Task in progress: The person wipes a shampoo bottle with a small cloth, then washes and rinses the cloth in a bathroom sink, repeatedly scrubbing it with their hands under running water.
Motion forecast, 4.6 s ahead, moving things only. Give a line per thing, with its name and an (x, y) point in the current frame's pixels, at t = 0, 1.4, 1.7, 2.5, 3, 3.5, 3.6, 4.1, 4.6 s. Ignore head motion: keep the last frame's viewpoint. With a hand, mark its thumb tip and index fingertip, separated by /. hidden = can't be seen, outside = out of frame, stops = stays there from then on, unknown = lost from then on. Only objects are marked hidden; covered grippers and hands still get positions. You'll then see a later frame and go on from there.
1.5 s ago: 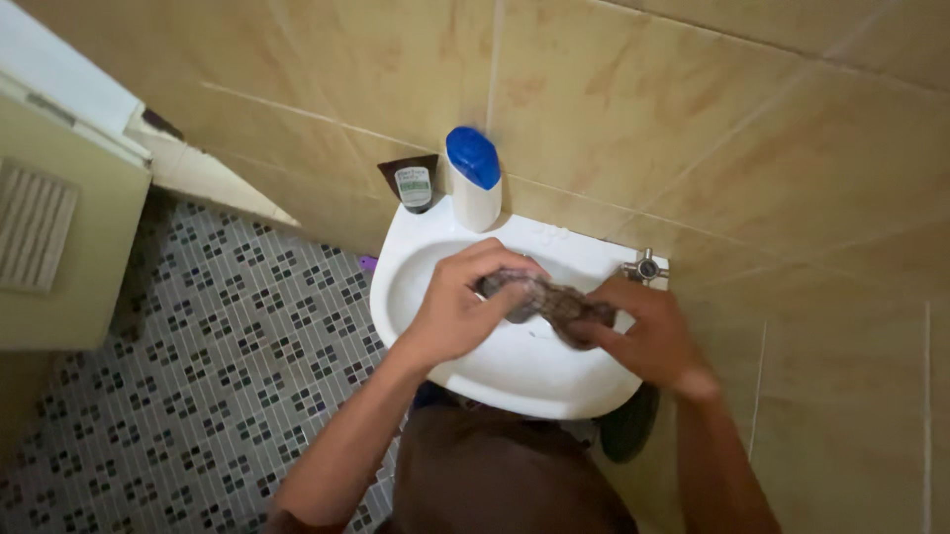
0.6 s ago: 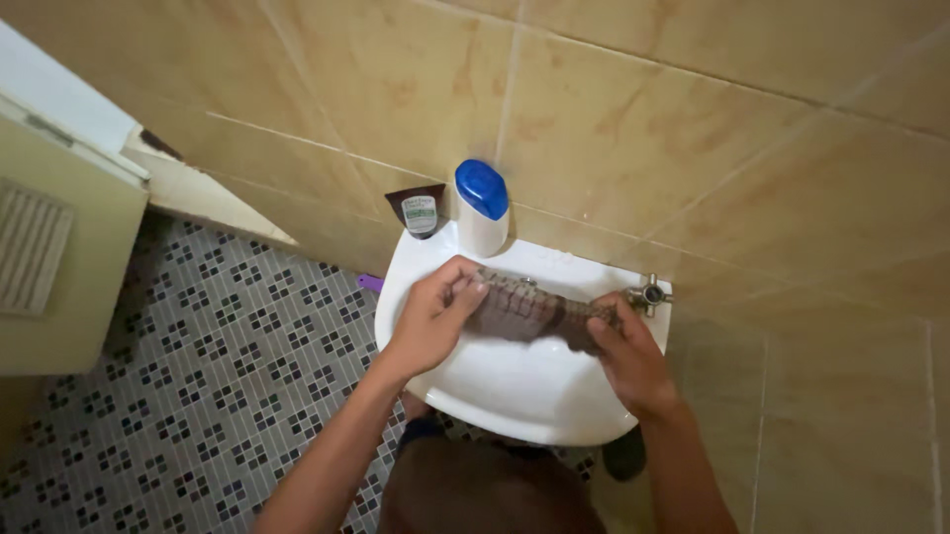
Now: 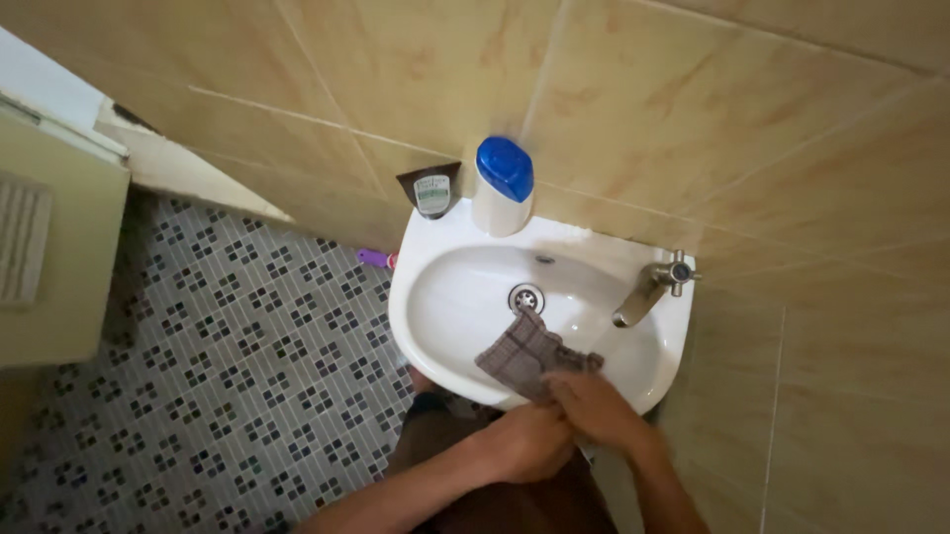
small brown checked cloth: (531, 359) (537, 351) (542, 294) (536, 316) (538, 382) (547, 313) (537, 324) (533, 355) (539, 350)
left hand: (566, 447)/(568, 438) (557, 399)/(555, 378) (549, 330)/(528, 290) (533, 338)/(518, 305) (538, 432)/(529, 392) (542, 357)/(527, 325) (529, 370)/(512, 348) (518, 370)/(505, 356) (529, 357)/(521, 368)
right hand: (561, 383)/(550, 379) (563, 384)/(562, 394) (546, 329)/(558, 307) (542, 353)/(548, 318) (567, 403)/(599, 420) (558, 345)/(570, 314) (569, 366)/(569, 347) (577, 374)/(585, 354) (570, 350)/(576, 338)

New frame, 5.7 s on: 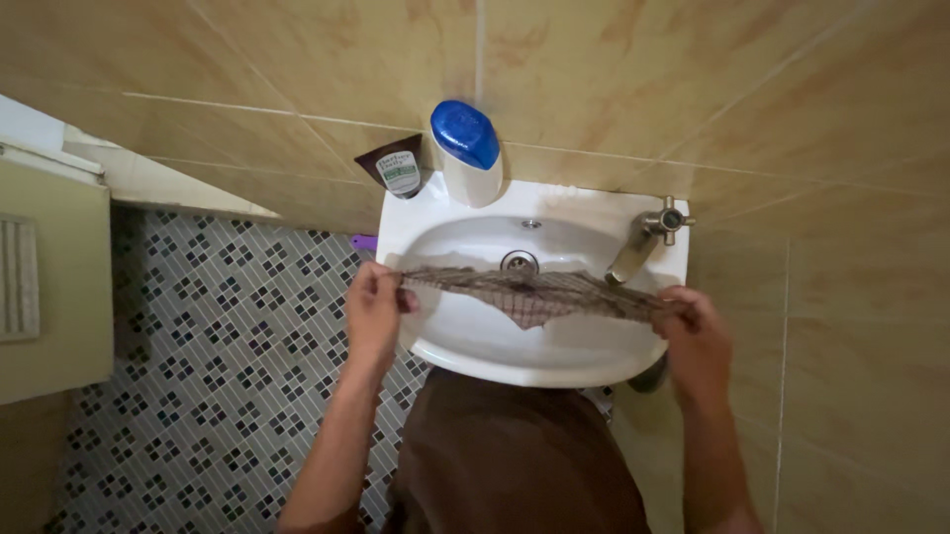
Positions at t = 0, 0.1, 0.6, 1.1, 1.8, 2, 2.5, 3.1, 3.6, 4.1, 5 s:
small brown checked cloth: (531, 297) (530, 298) (539, 315) (516, 316) (522, 294) (517, 290) (522, 344) (507, 277) (519, 361) (524, 293) (532, 299)
left hand: (392, 272)/(397, 282) (395, 277)/(400, 285) (407, 310)/(421, 314) (473, 327)/(467, 314) (488, 293)/(477, 260) (501, 298)/(495, 268) (482, 348)/(484, 347) (492, 298)/(492, 256) (474, 366)/(485, 345) (485, 297)/(478, 266) (459, 258)/(455, 237)
right hand: (660, 320)/(662, 299) (671, 315)/(671, 298) (682, 335)/(669, 333) (529, 335)/(535, 295) (542, 325)/(557, 261) (525, 318)/(532, 254) (557, 367)/(534, 339) (530, 294)/(514, 253) (581, 380)/(555, 360) (551, 312)/(567, 267) (612, 302)/(619, 282)

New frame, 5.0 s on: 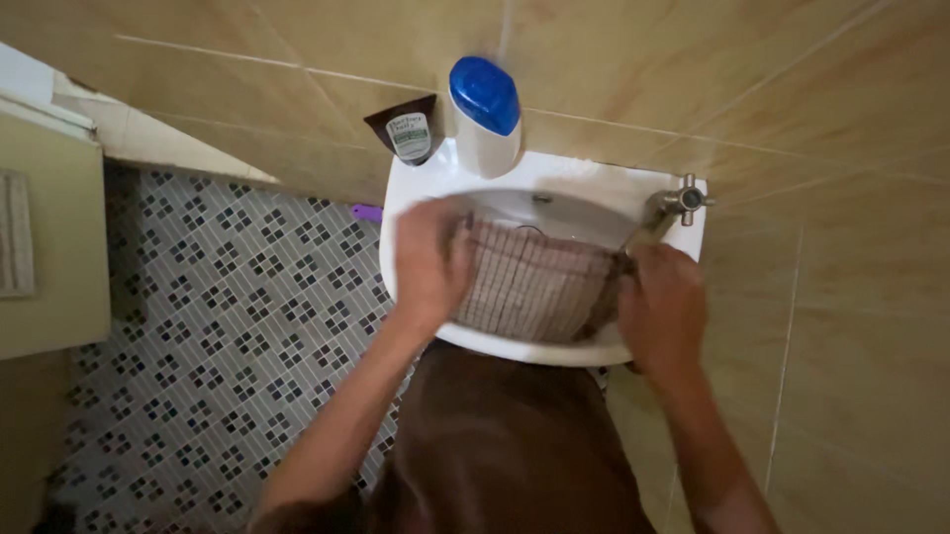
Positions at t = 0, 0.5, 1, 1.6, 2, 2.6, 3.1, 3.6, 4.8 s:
small brown checked cloth: (534, 285) (517, 257) (521, 259) (503, 257) (504, 255) (527, 244) (578, 253) (572, 279) (521, 318)
left hand: (458, 241)/(455, 219) (515, 303)/(513, 288) (519, 289)/(515, 244) (495, 305)/(489, 278) (456, 275)/(457, 254) (434, 263)/(436, 249) stops
right hand: (617, 288)/(624, 268) (535, 308)/(543, 295) (519, 298)/(539, 251) (503, 290)/(511, 246) (501, 280)/(507, 234) (508, 262)/(528, 246) (543, 289)/(554, 282) (569, 298)/(551, 289) (516, 320)/(531, 334)

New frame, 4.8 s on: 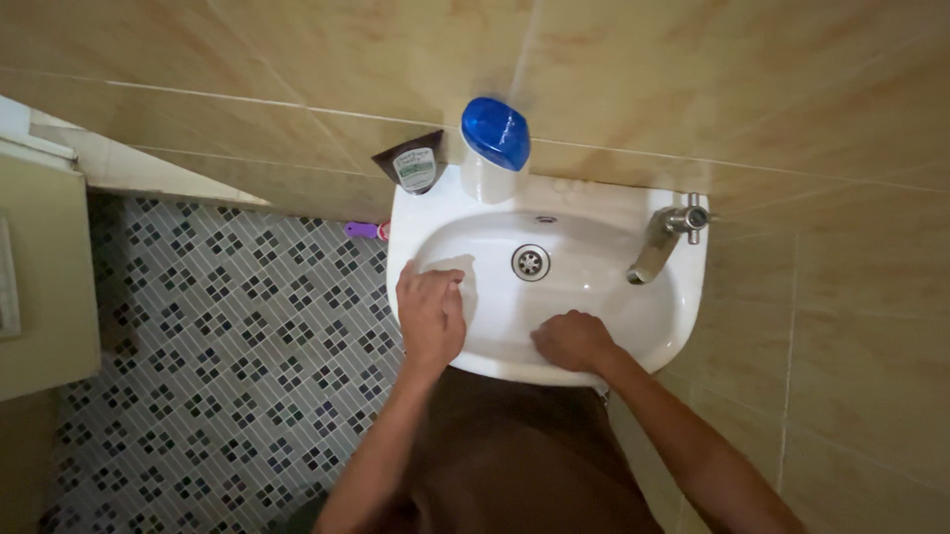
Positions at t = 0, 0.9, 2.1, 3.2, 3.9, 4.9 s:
small brown checked cloth: (540, 335) (555, 328) (572, 340) (574, 318) (544, 361) (658, 290)
left hand: (450, 285)/(459, 278) (454, 287)/(460, 281) (566, 359)/(567, 305) (509, 326)/(523, 305) (486, 371)/(501, 368) (711, 316)/(663, 282)
right hand: (536, 337)/(551, 351) (542, 326)/(560, 339) (565, 358)/(573, 324) (647, 342)/(648, 327) (587, 374)/(590, 355) (673, 277)/(728, 228)

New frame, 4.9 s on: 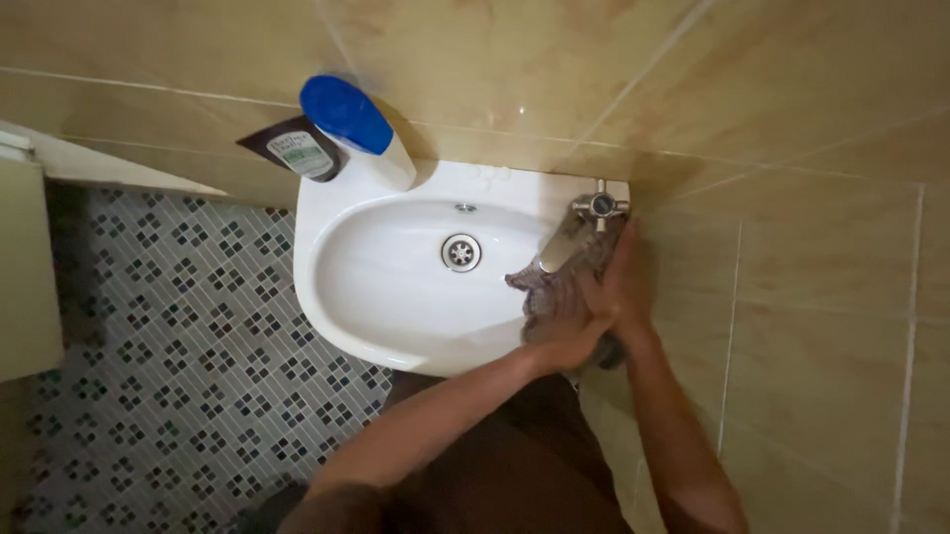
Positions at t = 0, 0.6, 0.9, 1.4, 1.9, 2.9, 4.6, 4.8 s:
small brown checked cloth: (564, 282) (547, 326) (564, 294) (560, 319) (531, 312) (407, 311) (532, 215) (540, 211)
left hand: (612, 310)/(576, 273) (556, 382)/(541, 347) (627, 337)/(579, 281) (569, 392)/(553, 325) (547, 367)/(516, 325) (385, 348)/(404, 301) (503, 219)/(513, 195) (519, 215)/(534, 195)
right hand: (580, 268)/(634, 216) (582, 320)/(629, 283) (585, 257)/(621, 218) (584, 285)/(612, 260) (557, 295)/(595, 233) (434, 324)/(439, 282) (560, 245)/(552, 219) (551, 222)/(541, 223)

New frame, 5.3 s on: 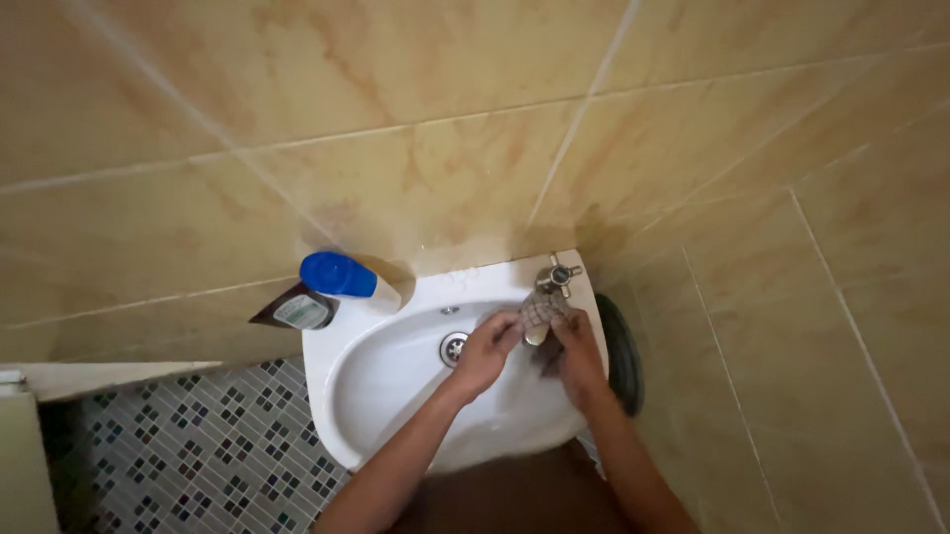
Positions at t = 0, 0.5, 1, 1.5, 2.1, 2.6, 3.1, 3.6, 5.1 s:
small brown checked cloth: (543, 314) (536, 310) (537, 296) (534, 347) (543, 335) (550, 289) (531, 340) (523, 347) (456, 444)
left hand: (520, 327)/(524, 323) (515, 328)/(511, 325) (498, 314)/(498, 313) (499, 334)/(496, 332) (501, 310)/(499, 309) (515, 315)/(528, 286) (504, 316)/(527, 309) (512, 321)/(520, 311) (398, 436)/(391, 421)
right hand: (555, 314)/(550, 316) (534, 341)/(542, 325) (566, 316)/(576, 308) (570, 373)/(574, 365) (569, 357)/(573, 330) (568, 335)/(563, 318) (556, 315)/(551, 319) (553, 312)/(545, 306) (505, 454)/(493, 434)

